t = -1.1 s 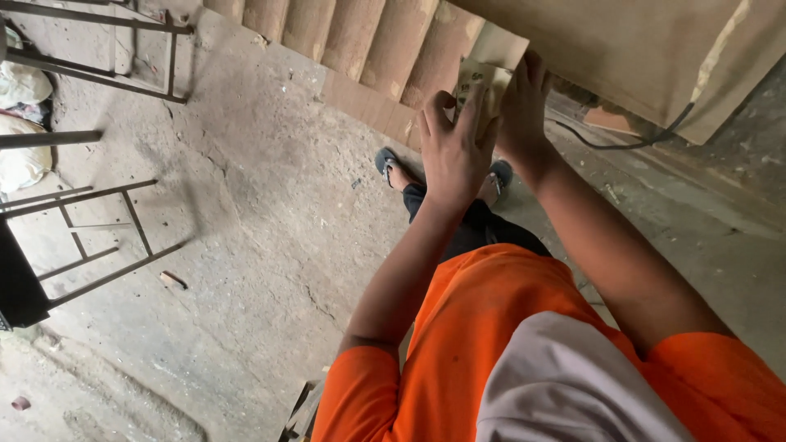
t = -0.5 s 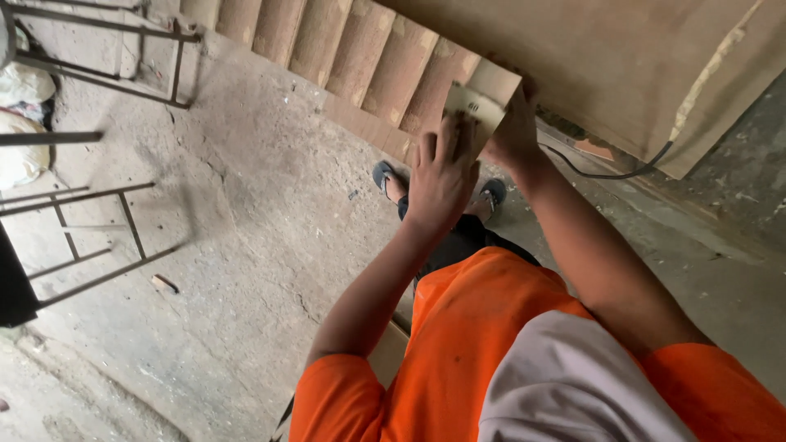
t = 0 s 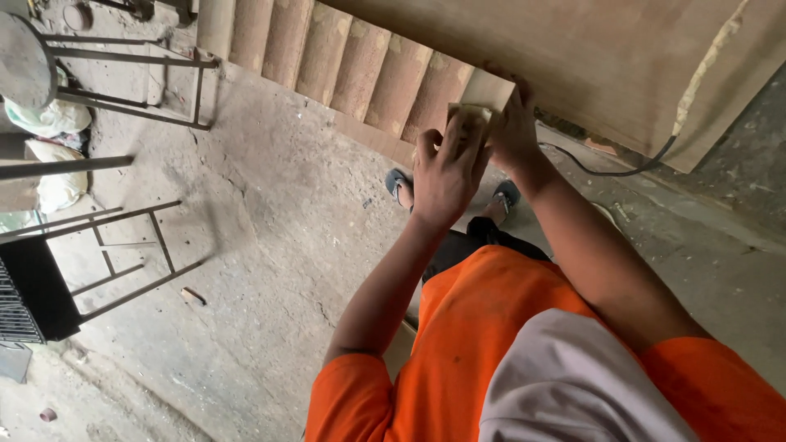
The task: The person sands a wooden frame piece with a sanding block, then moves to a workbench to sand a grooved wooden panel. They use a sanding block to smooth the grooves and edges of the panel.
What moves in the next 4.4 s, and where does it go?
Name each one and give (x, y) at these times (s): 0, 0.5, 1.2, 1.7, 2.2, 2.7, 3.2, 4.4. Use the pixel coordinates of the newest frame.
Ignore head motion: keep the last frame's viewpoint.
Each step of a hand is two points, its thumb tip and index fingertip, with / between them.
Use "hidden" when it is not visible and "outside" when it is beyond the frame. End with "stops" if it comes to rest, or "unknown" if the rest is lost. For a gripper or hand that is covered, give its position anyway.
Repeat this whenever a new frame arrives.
sandpaper sanding block: (469, 124) (470, 128) (479, 109) (459, 144) (476, 97) (476, 104) (454, 143) (479, 96)
left hand: (488, 143)/(485, 120) (484, 162)/(480, 129) (476, 150)/(479, 110) (465, 156)/(473, 122) (465, 136)/(477, 103) (457, 155)/(472, 117) (459, 164)/(468, 124) (473, 143)/(477, 110)

